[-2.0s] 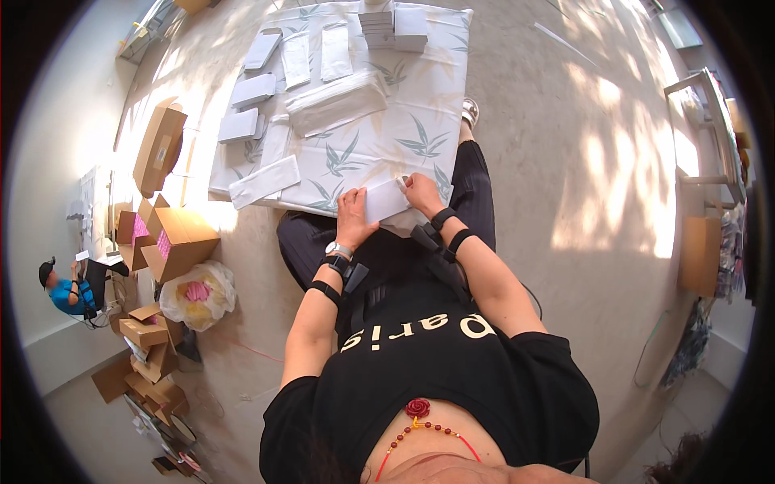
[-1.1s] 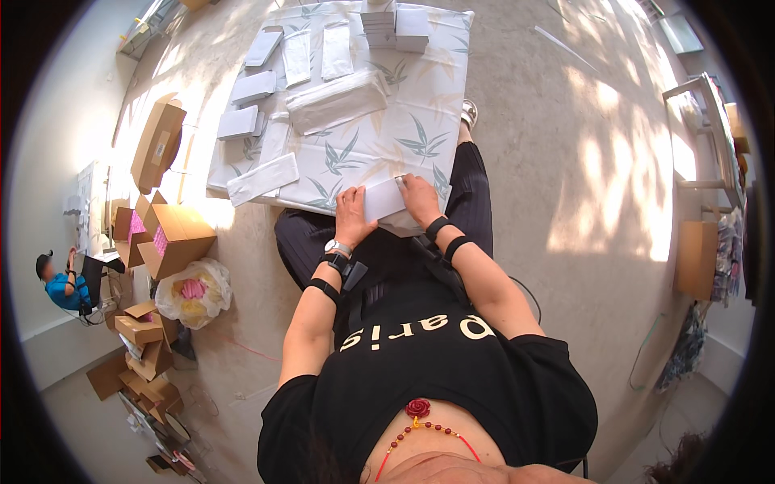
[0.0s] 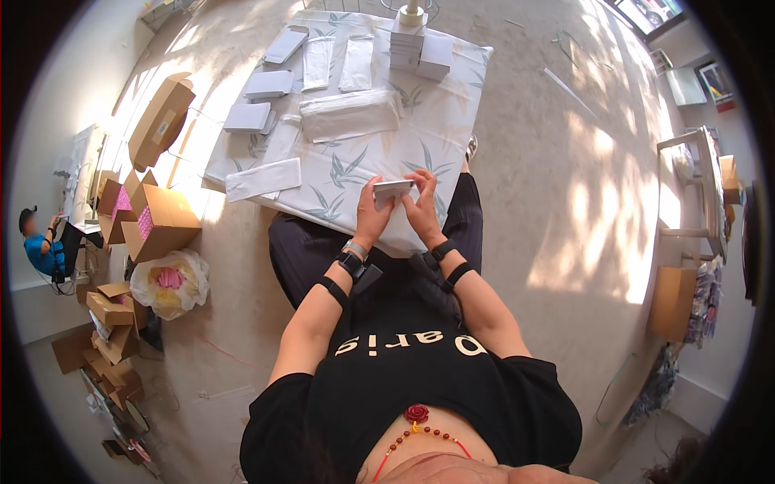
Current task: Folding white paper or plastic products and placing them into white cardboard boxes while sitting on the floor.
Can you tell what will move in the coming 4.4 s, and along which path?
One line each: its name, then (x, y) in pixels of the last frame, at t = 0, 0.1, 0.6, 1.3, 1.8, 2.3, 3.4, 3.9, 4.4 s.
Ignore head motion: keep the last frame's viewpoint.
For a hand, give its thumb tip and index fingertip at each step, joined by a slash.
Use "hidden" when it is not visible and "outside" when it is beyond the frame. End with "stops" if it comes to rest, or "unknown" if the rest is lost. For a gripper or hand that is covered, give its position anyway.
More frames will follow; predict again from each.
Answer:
small white cardboard box: (391, 192) (393, 193) (389, 185) (389, 186) (392, 188) (397, 194) (395, 199) (394, 252) (400, 272)
left hand: (391, 197)/(380, 176) (394, 198)/(382, 177) (375, 179)/(379, 178) (375, 177)/(382, 178) (378, 179)/(385, 178) (383, 186)/(390, 183) (386, 192)/(386, 181) (380, 242)/(367, 223) (382, 263)/(380, 245)
right hand: (401, 193)/(415, 171) (403, 193)/(416, 172) (402, 175)/(399, 174) (405, 176)/(400, 174) (406, 180)/(399, 177) (411, 187)/(405, 183) (407, 192)/(403, 183) (407, 247)/(420, 215) (414, 269)/(417, 243)

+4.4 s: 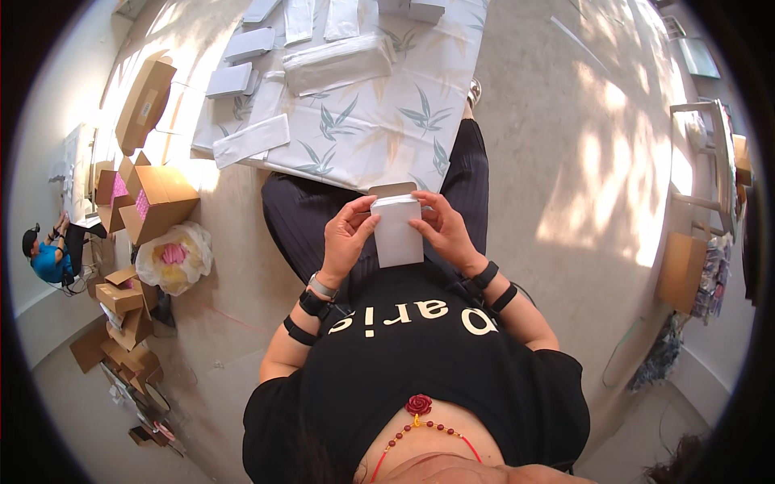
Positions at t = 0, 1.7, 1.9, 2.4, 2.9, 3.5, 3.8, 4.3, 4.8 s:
small white cardboard box: (397, 227) (404, 242) (403, 244) (402, 244) (405, 254) (406, 255) (406, 256) stops
left hand: (376, 219)/(373, 199) (388, 218)/(390, 208) (389, 219)/(393, 210) (387, 212)/(394, 206) (392, 227)/(397, 218) (393, 227)/(398, 220) (394, 227)/(399, 221) (390, 238)/(398, 223) (390, 244)/(401, 227)
right hand: (412, 224)/(414, 195) (420, 212)/(415, 206) (417, 213)/(412, 211) (414, 210)/(409, 208) (417, 221)/(413, 220) stops

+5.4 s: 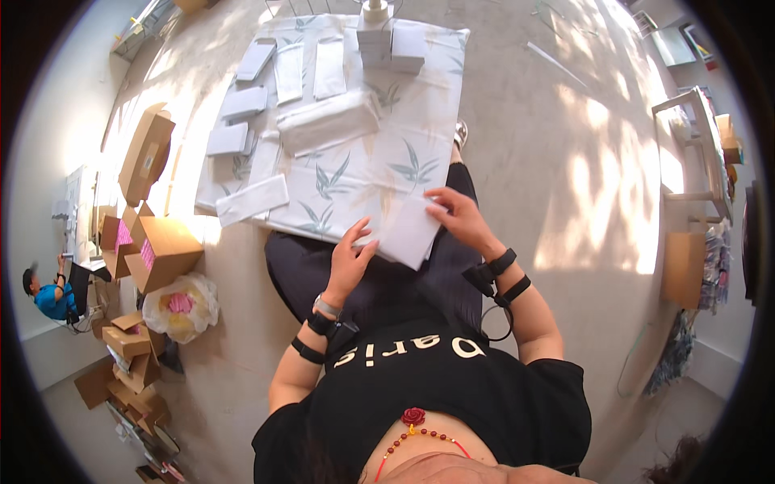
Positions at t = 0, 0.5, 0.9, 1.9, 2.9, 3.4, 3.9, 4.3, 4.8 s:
small white cardboard box: (409, 231) (370, 124) (363, 127) (372, 137) (404, 39) stops
thin stack of long white sheets: (252, 200) (252, 200) (252, 200) (252, 200) (252, 200) (252, 200) (263, 204) (260, 195) (381, 142)
left hand: (375, 244)/(370, 221) (352, 174)/(331, 156) (350, 159)/(340, 144) (356, 164)/(350, 147) (356, 199)/(345, 180) (275, 209)/(258, 200) (232, 219)/(227, 220) (252, 177)/(244, 173) (336, 150)/(337, 144)
right hand: (429, 209)/(429, 198) (401, 158)/(414, 129) (393, 147)/(405, 135) (397, 156)/(404, 146) (421, 70)/(429, 62) (435, 70)/(436, 67) (443, 166)/(451, 160) (440, 198)/(446, 186) (455, 210)/(457, 196)

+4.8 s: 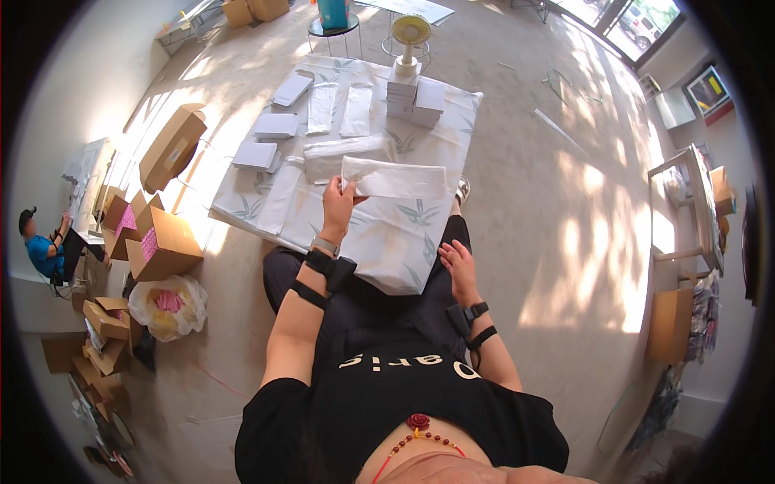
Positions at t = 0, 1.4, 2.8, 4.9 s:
thin stack of long white sheets: (394, 180) (378, 204) (373, 205) (373, 207)
left hand: (353, 182)/(354, 177) (348, 209)/(336, 209) (348, 212)/(341, 208) (343, 245)/(335, 240)
right hand: (449, 251)/(452, 240) (410, 221)/(422, 203) (386, 227)/(393, 221) (416, 245)/(417, 243)

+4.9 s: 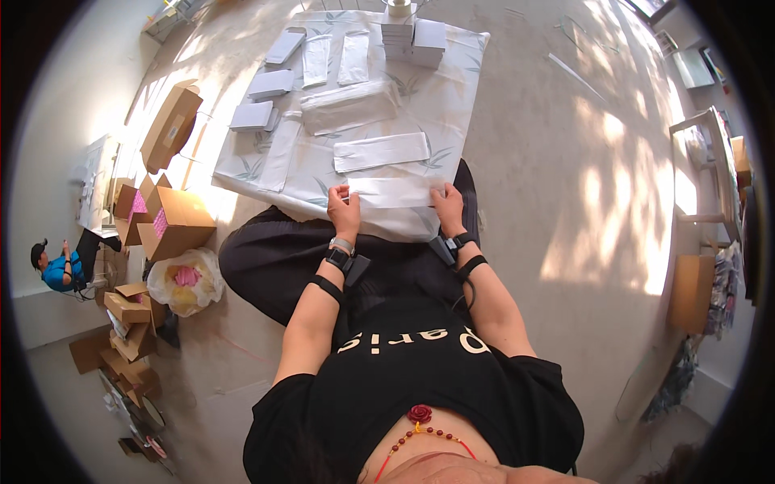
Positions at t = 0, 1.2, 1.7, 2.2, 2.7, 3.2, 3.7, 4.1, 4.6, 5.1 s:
long thin white sheet: (394, 192) (389, 189) (387, 188) (386, 188) (379, 188) (376, 186) (376, 187) (377, 187) (376, 191) (402, 187)
left hand: (355, 193)/(346, 188) (438, 203)/(429, 186) (433, 192)/(425, 190) (436, 189)/(425, 190) (416, 183)/(417, 186) (417, 185)/(417, 188) (419, 193)/(418, 189) (420, 192)/(419, 190) (416, 187)/(416, 186) (399, 181)/(397, 181)

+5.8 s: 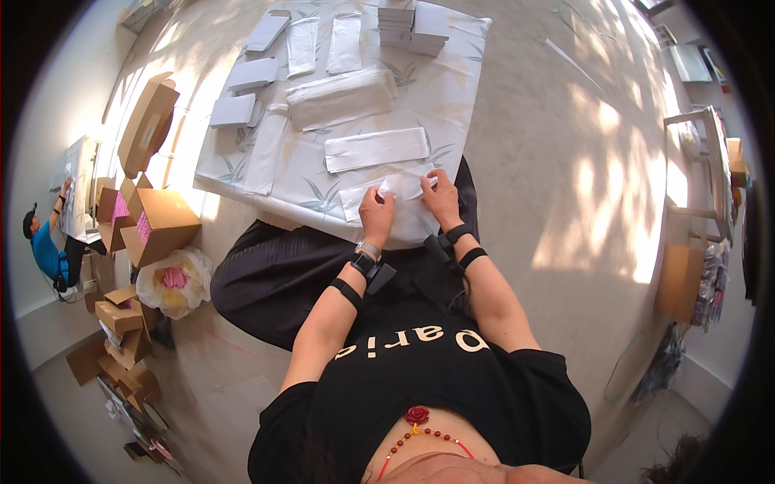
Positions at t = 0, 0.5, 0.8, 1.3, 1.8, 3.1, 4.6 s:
long thin white sheet: (395, 190) (371, 198) (373, 197) (371, 198) (363, 199) (363, 185) (315, 184)
left hand: (390, 194)/(384, 192) (362, 201)/(362, 199) (364, 202)/(363, 200) (363, 204)/(363, 204) (347, 207)/(339, 209) (335, 191)/(329, 190) (285, 169)/(278, 167)
right hand: (422, 177)/(430, 174) (355, 245)/(350, 229) (360, 237)/(364, 219) (403, 238)/(402, 238) (428, 181)/(436, 174) (431, 187)/(435, 186) (353, 223)/(349, 196)

